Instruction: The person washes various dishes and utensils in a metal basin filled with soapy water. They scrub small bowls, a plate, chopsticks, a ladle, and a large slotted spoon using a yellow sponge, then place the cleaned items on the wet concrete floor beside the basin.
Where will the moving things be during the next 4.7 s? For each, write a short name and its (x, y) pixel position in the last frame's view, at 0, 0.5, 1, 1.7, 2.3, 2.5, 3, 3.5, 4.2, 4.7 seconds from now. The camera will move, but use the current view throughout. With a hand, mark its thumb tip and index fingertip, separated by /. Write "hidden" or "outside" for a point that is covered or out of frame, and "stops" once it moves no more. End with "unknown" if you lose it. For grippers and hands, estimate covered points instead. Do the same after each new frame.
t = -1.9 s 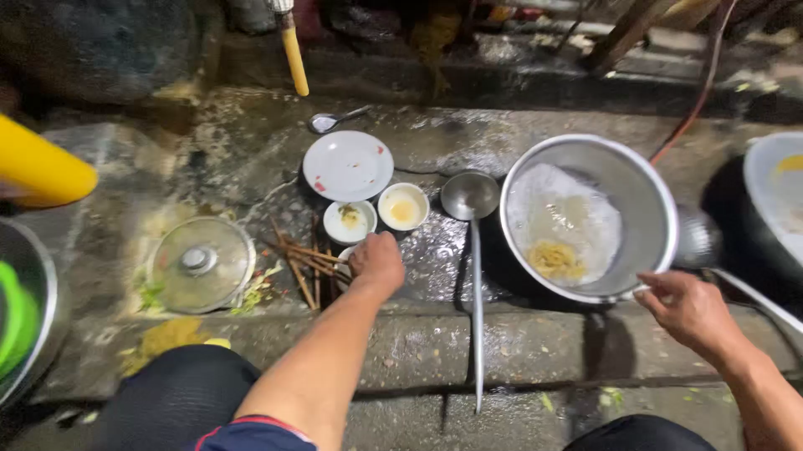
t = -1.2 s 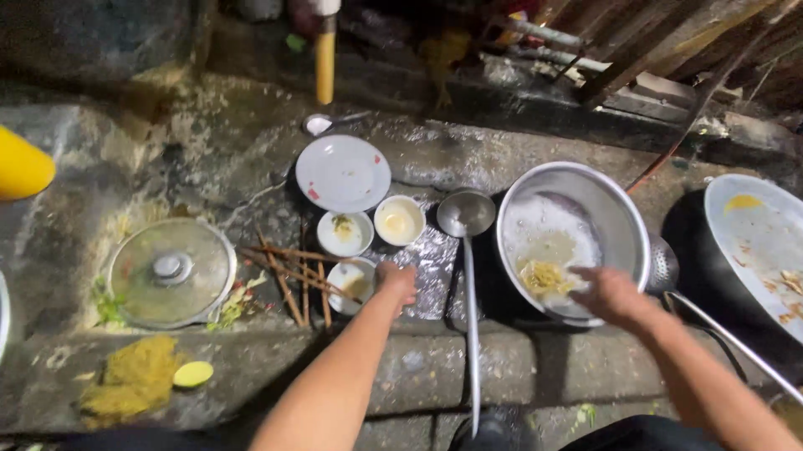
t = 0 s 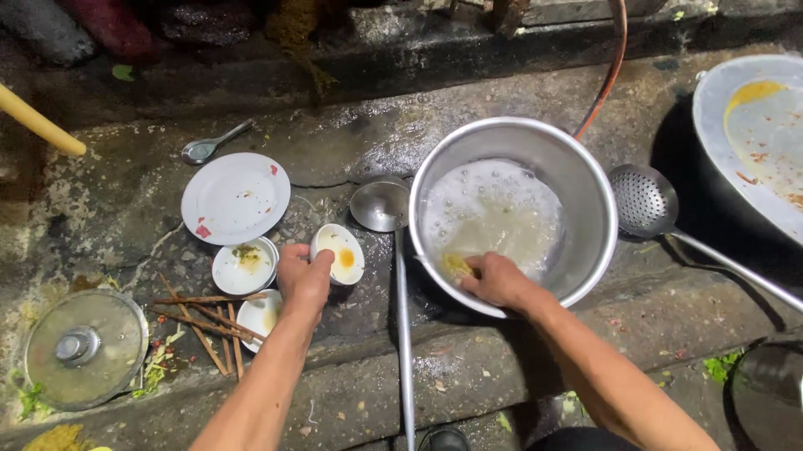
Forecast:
yellow mesh sponge: (455, 266) (451, 289) (458, 273) (467, 250) (483, 240) (472, 249) (476, 246) (479, 221) (472, 249) (468, 256)
small white bowl: (339, 254) (431, 224) (466, 250) (470, 273) (471, 233) (463, 233) (447, 233) (481, 260) (388, 242) (344, 277)
left hand: (327, 255)/(310, 251) (438, 239)/(417, 212) (478, 242)/(471, 252) (470, 239)/(454, 255) (450, 236)/(458, 222) (445, 224)/(458, 214) (427, 227)/(419, 225) (488, 265)/(483, 264) (364, 249)/(357, 239) (325, 282)/(324, 291)
right hand: (459, 283)/(460, 281) (464, 291)/(462, 286) (448, 264)/(448, 265) (461, 263)/(468, 227) (466, 246)/(473, 243) (469, 256)/(482, 243) (489, 246)/(485, 238) (492, 217)/(475, 209) (452, 237)/(454, 230) (475, 271)/(473, 241)

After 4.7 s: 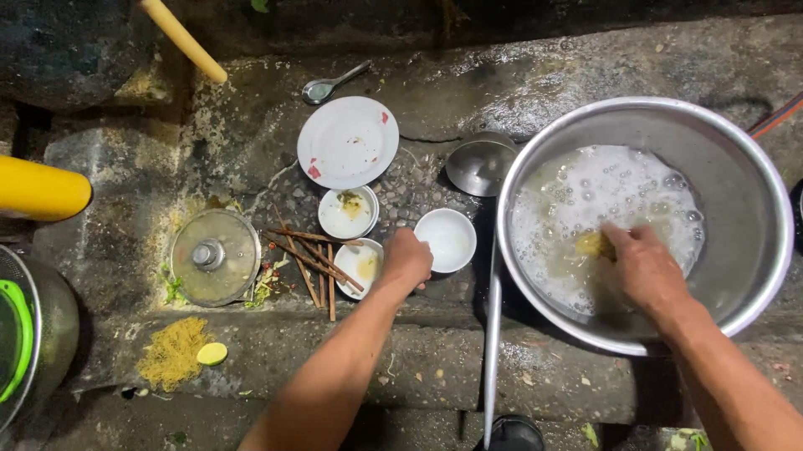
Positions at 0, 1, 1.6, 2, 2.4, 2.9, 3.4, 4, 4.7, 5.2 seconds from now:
yellow mesh sponge: (593, 244) (609, 256) (593, 245) (599, 239) (604, 233) (611, 225) (612, 241) (593, 250) (573, 259) (587, 253)
small white bowl: (346, 212) (327, 217) (473, 247) (576, 269) (583, 233) (585, 246) (597, 219) (613, 254) (438, 233) (433, 236)
left hand: (425, 243)/(421, 251) (312, 226)/(308, 210) (617, 200)/(579, 191) (604, 224)/(583, 251) (603, 206)/(568, 226) (611, 210)/(586, 224) (586, 208)/(606, 200) (634, 247)/(618, 243) (414, 225)/(414, 217) (325, 213)/(309, 209)
right hand: (598, 263)/(601, 228) (604, 264)/(614, 259) (582, 253)/(586, 238) (569, 249)/(583, 254) (559, 252)/(562, 258) (600, 228)/(609, 212) (586, 244)/(604, 238) (642, 224)/(625, 212) (578, 278)/(561, 253) (597, 269)/(594, 250)

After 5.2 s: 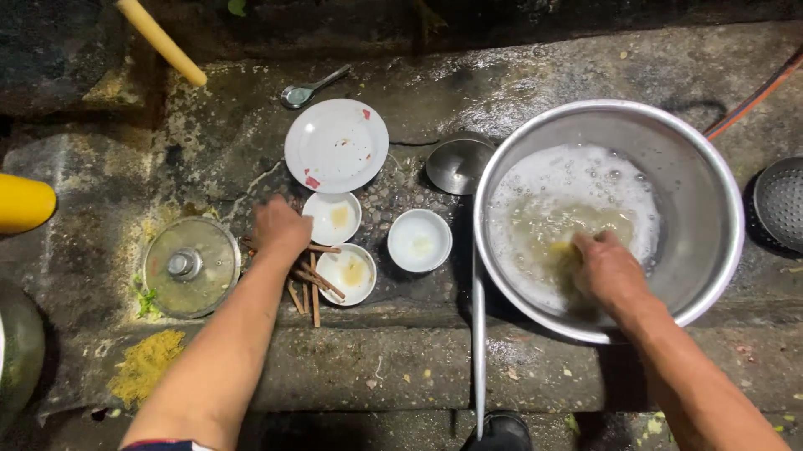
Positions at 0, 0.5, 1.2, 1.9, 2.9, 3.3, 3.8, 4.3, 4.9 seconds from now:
yellow mesh sponge: (566, 252) (558, 263) (592, 235) (557, 247) (582, 234) (616, 206) (565, 246) (549, 240) (548, 247)
small white bowl: (331, 217) (314, 225) (434, 191) (546, 258) (581, 215) (544, 219) (519, 203) (430, 225) (423, 239)
left hand: (308, 221)/(291, 217) (295, 221)/(288, 221) (463, 163)/(439, 159) (590, 217)/(559, 242) (577, 213)/(594, 193) (538, 214)/(526, 212) (508, 189)/(500, 192) (406, 222)/(399, 214) (332, 255)/(343, 259)
right hand: (576, 267)/(572, 249) (566, 273)/(553, 255) (601, 239)/(598, 217) (548, 250)/(554, 248) (557, 223)/(563, 235) (603, 208)/(612, 197) (555, 245)/(561, 231) (551, 263)/(561, 262) (559, 255)/(552, 234)

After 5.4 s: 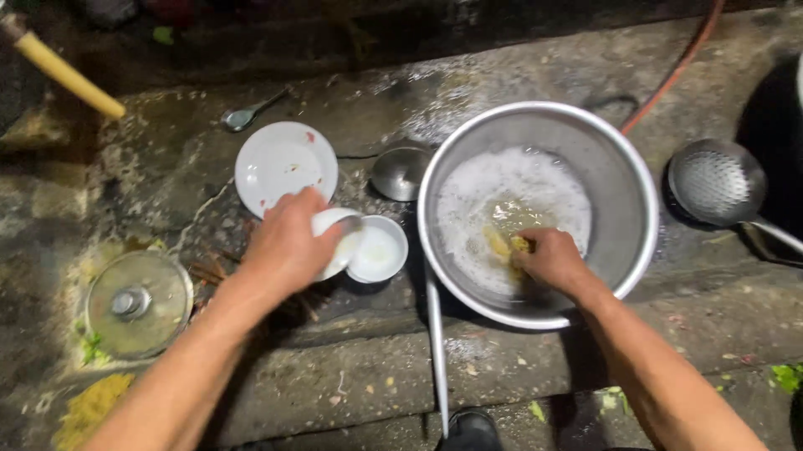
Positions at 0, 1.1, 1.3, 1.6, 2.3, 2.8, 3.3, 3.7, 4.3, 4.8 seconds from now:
yellow mesh sponge: (512, 247) (504, 229) (512, 224) (514, 231) (539, 255) (511, 251) (513, 234) (515, 236) (540, 242) (513, 200)
small white bowl: (335, 242) (496, 248) (507, 240) (492, 195) (523, 211) (381, 235) (369, 253) stops
white plate with red pattern: (286, 168) (286, 168) (286, 168) (286, 168) (286, 168) (286, 168) (283, 175) (288, 176) (440, 190) (492, 232)
left hand: (344, 227)/(328, 216) (499, 206)/(487, 230) (509, 224)/(509, 224) (470, 191)/(471, 177) (514, 205)/(498, 215) (353, 240)/(350, 246) (267, 197)/(238, 197) (269, 185)/(249, 187) (413, 176)/(417, 171) (476, 216)/(463, 219)
right hand: (515, 257)/(514, 239) (486, 244)/(492, 213) (508, 232)/(512, 223) (513, 223)/(524, 219) (534, 212)/(523, 208) (497, 265)/(502, 240) (504, 275)/(506, 269) (508, 264)/(504, 267) (562, 233)/(556, 208) (504, 225)/(489, 215)

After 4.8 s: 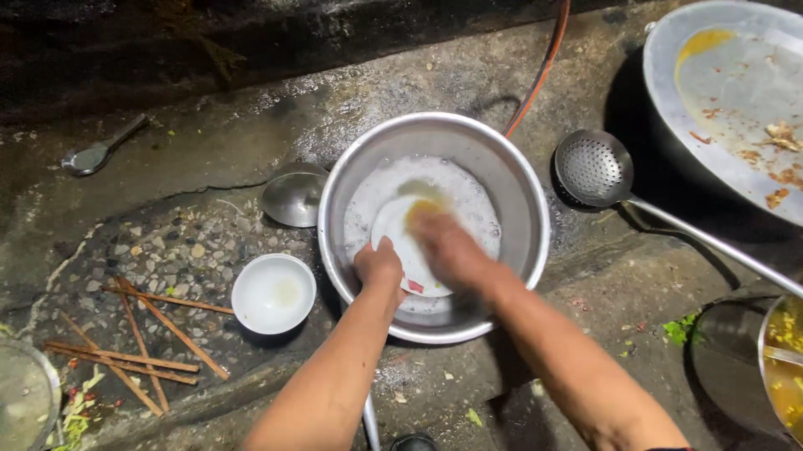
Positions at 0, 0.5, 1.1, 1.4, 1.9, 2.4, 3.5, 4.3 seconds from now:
yellow mesh sponge: (424, 213) (439, 229) (437, 211) (418, 214) (411, 234) (443, 207) (427, 263) hidden
white plate with red pattern: (412, 246) (410, 239) (415, 243) (418, 246) (430, 235) (430, 243) (347, 172) (213, 229)
left hand: (391, 233)/(380, 237) (376, 222)/(371, 228) (363, 219)/(375, 239) (377, 223)/(391, 240) (390, 224)/(392, 236) (408, 249)/(403, 232) (305, 175)/(293, 178) (180, 245)/(175, 242)
right hand: (418, 240)/(403, 231) (423, 281)/(408, 275) (427, 256)/(412, 233) (401, 237)/(393, 214) (410, 270)/(400, 244) (446, 229)/(449, 202) (426, 253)/(432, 256) (437, 274)/(443, 264)

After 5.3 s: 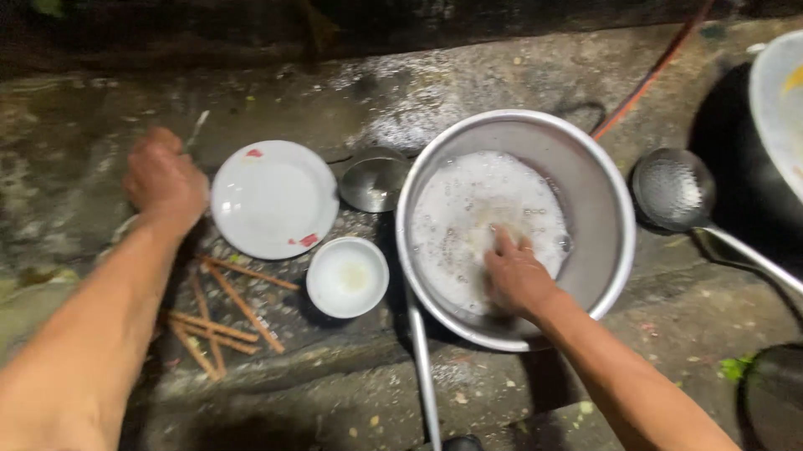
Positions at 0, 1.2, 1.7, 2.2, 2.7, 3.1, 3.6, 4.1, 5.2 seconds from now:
yellow mesh sponge: hidden (496, 256) (530, 234) (535, 226) (505, 241) (485, 251) (471, 281) (465, 288) (453, 279)
small metal spoon: (194, 133) (460, 240) (505, 263) (520, 247) (499, 230) (471, 225) (252, 217) (250, 225) (250, 225)
bunch of wooden chopsticks: (220, 319) (220, 319) (220, 319) (220, 319) (220, 319) (220, 319) (220, 319) (225, 296) (218, 283)
left hand: (179, 163)/(181, 154) (469, 240)/(475, 236) (475, 291)/(481, 286) (510, 271)/(510, 270) (494, 253)/(496, 249) (468, 224)/(471, 235) (247, 201)/(239, 201) (251, 278)/(165, 286) (271, 284)/(220, 270)
right hand: (492, 281)/(491, 259) (484, 271)/(496, 235) (515, 236)/(526, 218) (534, 219)/(528, 228) (488, 246)/(491, 235) (480, 269)/(481, 251) (469, 301)/(470, 275) (464, 306)/(468, 277) (452, 302)/(460, 283)

